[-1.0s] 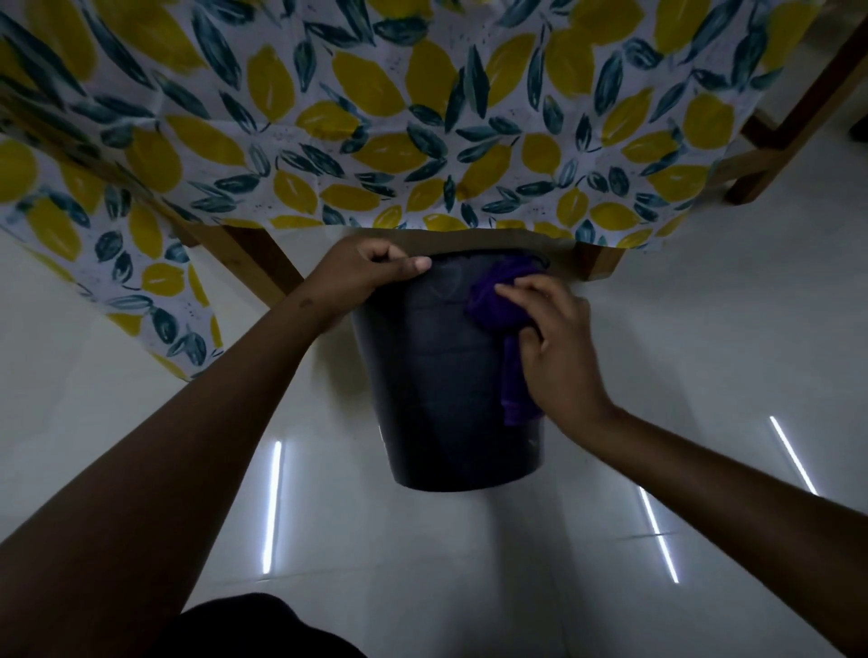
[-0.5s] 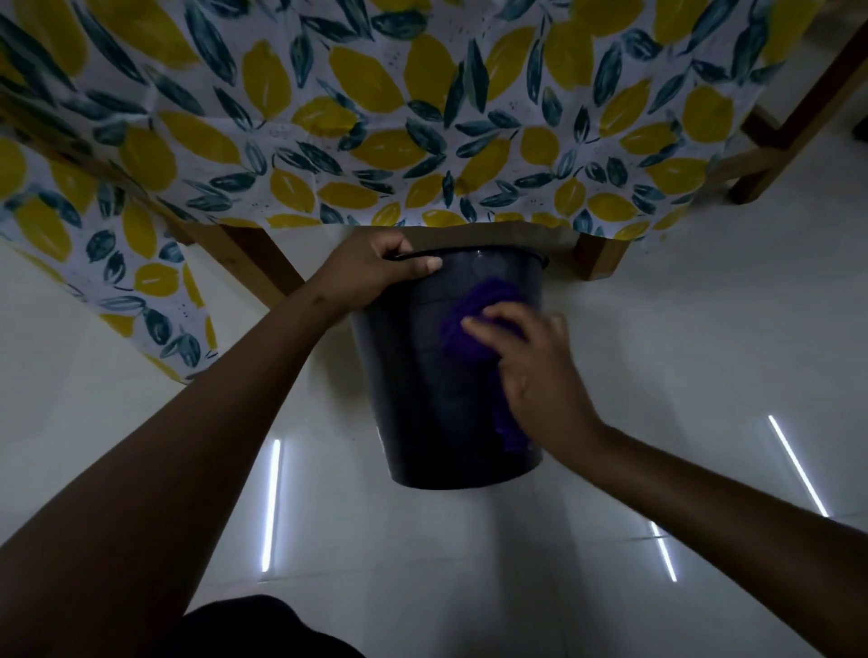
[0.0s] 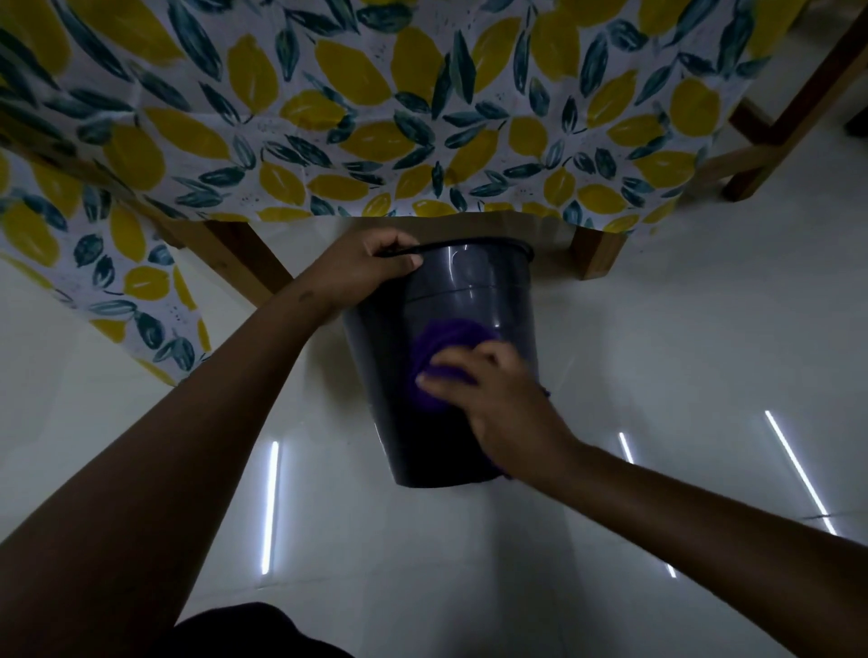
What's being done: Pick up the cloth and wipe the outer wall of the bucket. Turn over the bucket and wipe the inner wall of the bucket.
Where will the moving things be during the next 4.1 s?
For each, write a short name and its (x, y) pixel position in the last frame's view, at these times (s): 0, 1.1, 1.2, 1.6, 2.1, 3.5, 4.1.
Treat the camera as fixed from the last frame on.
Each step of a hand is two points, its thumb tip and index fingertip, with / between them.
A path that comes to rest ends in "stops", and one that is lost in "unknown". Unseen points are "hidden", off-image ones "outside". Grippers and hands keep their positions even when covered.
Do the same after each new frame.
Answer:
black plastic bucket: (443, 360) (446, 368) (447, 371) (449, 379) (448, 375) (456, 355) (458, 347)
purple cloth: (450, 361) (521, 310) (526, 313) (590, 315) (572, 250) (565, 309) (548, 309)
left hand: (422, 260)/(425, 256) (416, 277)/(412, 273) (419, 282)/(414, 277) (410, 340)/(403, 329) (419, 430)/(409, 414) (371, 378)/(353, 324) (375, 350)/(340, 300)
right hand: (467, 392)/(425, 373) (522, 340)/(527, 285) (530, 340)/(529, 283) (608, 279)/(604, 247) (591, 226)/(567, 209) (582, 282)/(594, 266) (555, 323)/(574, 272)

